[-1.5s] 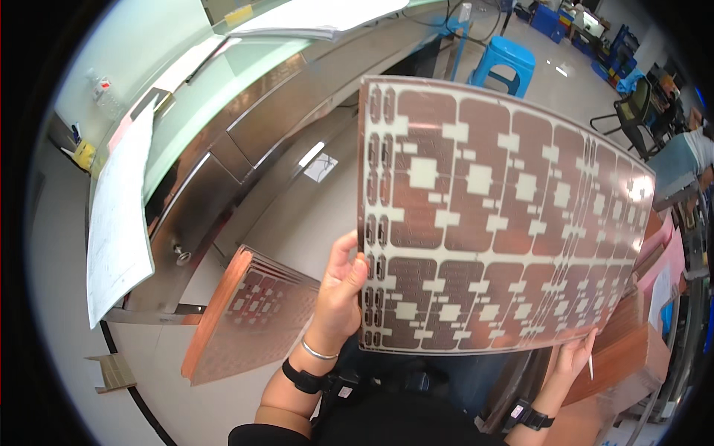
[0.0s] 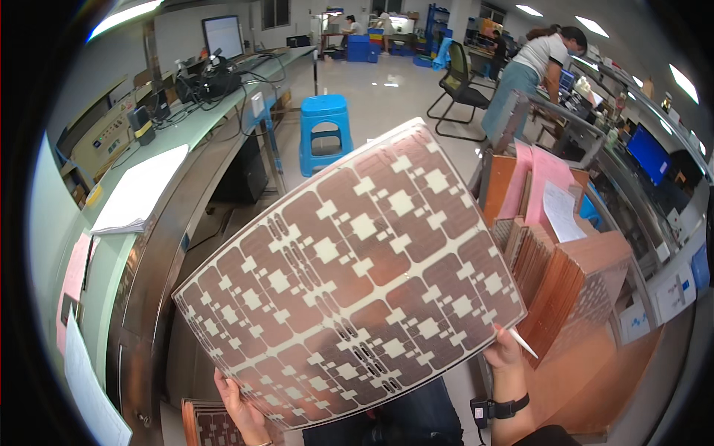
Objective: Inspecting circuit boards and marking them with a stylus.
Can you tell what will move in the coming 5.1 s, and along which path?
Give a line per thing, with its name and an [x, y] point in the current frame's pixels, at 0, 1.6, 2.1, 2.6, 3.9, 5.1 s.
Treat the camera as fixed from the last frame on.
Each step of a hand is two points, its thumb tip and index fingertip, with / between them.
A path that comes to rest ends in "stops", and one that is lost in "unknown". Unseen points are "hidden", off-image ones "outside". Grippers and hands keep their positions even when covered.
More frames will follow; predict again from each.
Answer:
copper circuit board panel: [351, 301] [656, 297] [607, 352] [595, 303] stops
copper circuit board panel: hidden [353, 287] [353, 287] [353, 287] [342, 290] [344, 320]
white stylus: [523, 342] hidden [658, 337] hidden [459, 298] [495, 308]
left hand: [228, 379]/[223, 363] [293, 370]/[301, 354] [255, 367]/[261, 355] [259, 380]/[264, 368] [264, 372]/[263, 368] [240, 393]/[260, 394]
right hand: [498, 332]/[489, 301] [678, 338]/[671, 321] [645, 337]/[643, 335] [559, 334]/[568, 330] [458, 285]/[459, 270] [475, 296]/[473, 302]

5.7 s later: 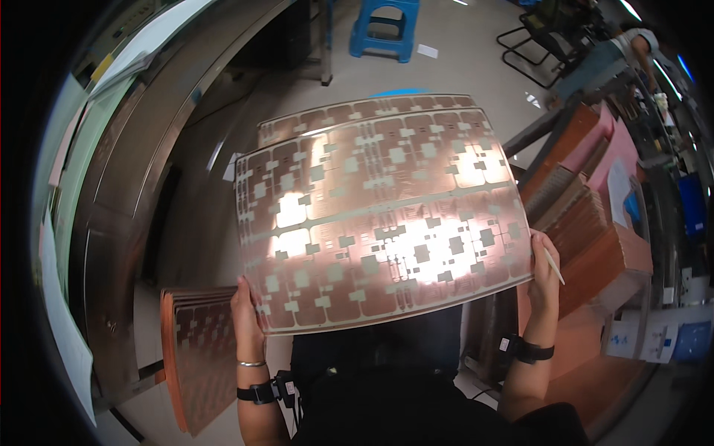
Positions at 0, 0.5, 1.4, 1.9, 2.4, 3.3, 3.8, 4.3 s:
copper circuit board panel: [382, 214] [387, 208] [375, 221] stops
white stylus: [553, 265] [565, 275] [517, 280] hidden hidden hidden hidden [511, 323]
left hand: [238, 275]/[256, 291] [238, 275]/[257, 273] [238, 272]/[256, 272] [233, 285]/[253, 284] [233, 293]/[254, 290] [291, 384]/[293, 379] [291, 386]/[294, 379] [287, 378]/[292, 370]
right hand: [538, 235]/[524, 232] [549, 237]/[532, 233] [514, 259]/[510, 256] [460, 363]/[456, 365] [470, 373]/[465, 373] [465, 354]/[460, 353] [459, 334]/[455, 333] [509, 302]/[502, 292]

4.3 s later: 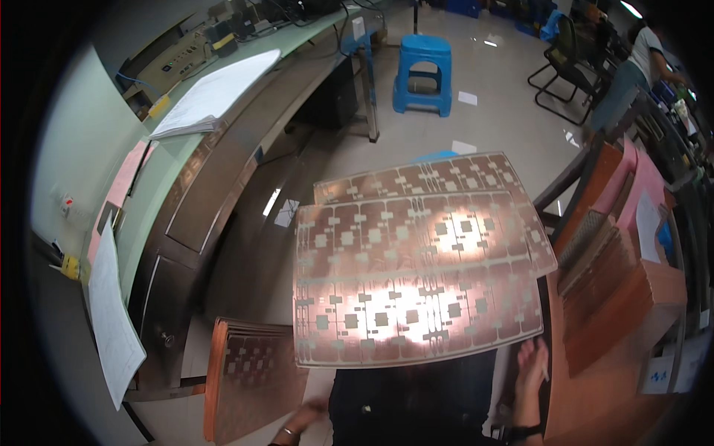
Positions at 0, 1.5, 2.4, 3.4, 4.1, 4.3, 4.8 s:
copper circuit board panel: [418, 273] [420, 272] [421, 231] [429, 268] [425, 193] [429, 197] [461, 184]
white stylus: [546, 368] [582, 339] [599, 316] [586, 319] [588, 310] [583, 302] [576, 304]
left hand: [323, 411]/[329, 405] [278, 301]/[286, 297] [246, 293]/[249, 286] [308, 260]/[312, 235] [358, 279]/[362, 254] [351, 285]/[354, 256] [327, 269]/[352, 240]
right hand: [544, 348]/[539, 339] [570, 306]/[559, 296] [593, 281]/[587, 273] [573, 290]/[568, 298] [601, 291]/[579, 263] [587, 277]/[560, 257] [564, 276]/[552, 259]

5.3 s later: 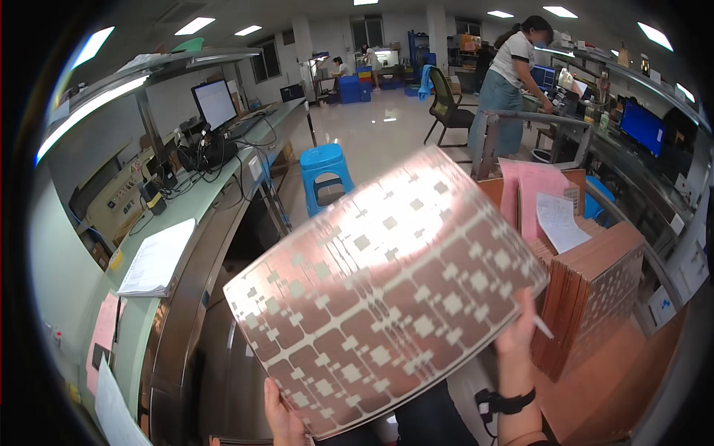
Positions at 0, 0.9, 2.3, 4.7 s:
copper circuit board panel: [379, 292] [374, 351] [360, 359] [352, 363]
white stylus: [542, 326] [541, 350] [530, 320] [526, 326]
left hand: [268, 381]/[277, 369] [256, 398]/[263, 404] [244, 404]/[262, 396] [238, 401]/[245, 395]
right hand: [528, 288]/[505, 276] [518, 325]/[500, 322] [504, 305]/[496, 307] [496, 315]/[488, 310]

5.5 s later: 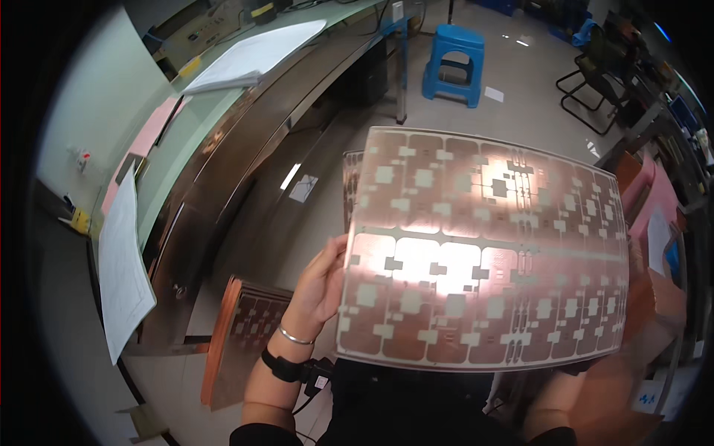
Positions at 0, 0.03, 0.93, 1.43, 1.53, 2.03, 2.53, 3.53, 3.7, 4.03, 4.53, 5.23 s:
copper circuit board panel: [496, 248] [498, 249] [463, 205] [459, 212] [462, 210] [482, 205] [466, 197] [469, 204] [474, 207] [554, 168] [679, 368] [628, 381]
white stylus: hidden hidden [597, 325] [600, 327] [601, 327] [598, 325] [595, 326] [595, 325] [598, 329] [571, 352] hidden hidden
left hand: [341, 243]/[360, 232] [346, 245]/[364, 233] [328, 240]/[337, 219] [312, 241]/[318, 223] [310, 242]/[314, 225] [308, 251]/[309, 242] [303, 252]/[306, 243] [306, 255]/[309, 244] [314, 249]/[319, 242] [409, 238]/[412, 226] [398, 260]/[408, 260] [357, 262]/[367, 261]
right hand: [606, 281]/[601, 266] [606, 280]/[600, 266] [593, 290]/[590, 274] [596, 293]/[592, 279] [596, 295]/[593, 280] [595, 294]/[593, 270] [589, 295]/[588, 274] [590, 293]/[589, 279] [596, 294]/[592, 278] [583, 305]/[592, 275] unknown

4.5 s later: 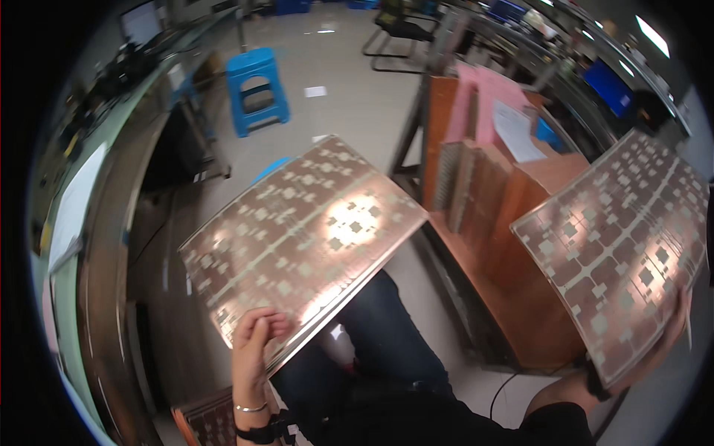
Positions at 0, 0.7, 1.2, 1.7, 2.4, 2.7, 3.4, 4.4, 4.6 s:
copper circuit board panel: [625, 240] [577, 261] [577, 210] stops
copper circuit board panel: [296, 240] [296, 240] [296, 240] [296, 240] [305, 258] [303, 252] [301, 255] [308, 262] [313, 265]
white stylus: hidden hidden hidden [460, 253] [451, 252] [457, 230] [502, 223] [498, 217] [494, 215]
left hand: [265, 317]/[276, 310] [238, 338]/[247, 330] [217, 338]/[216, 330] [227, 329]/[230, 334] [230, 372]/[242, 370] [218, 351]/[228, 340] [196, 359]/[204, 358] [195, 362]/[207, 363] [191, 365]/[202, 367]
right hand: [662, 304]/[681, 284] [630, 238]/[624, 237] [566, 222]/[570, 217] [455, 223]/[453, 204] [440, 225]/[434, 214] [444, 211]/[441, 201] [465, 199]/[453, 199] [460, 194]/[463, 208] [461, 192]/[463, 206]

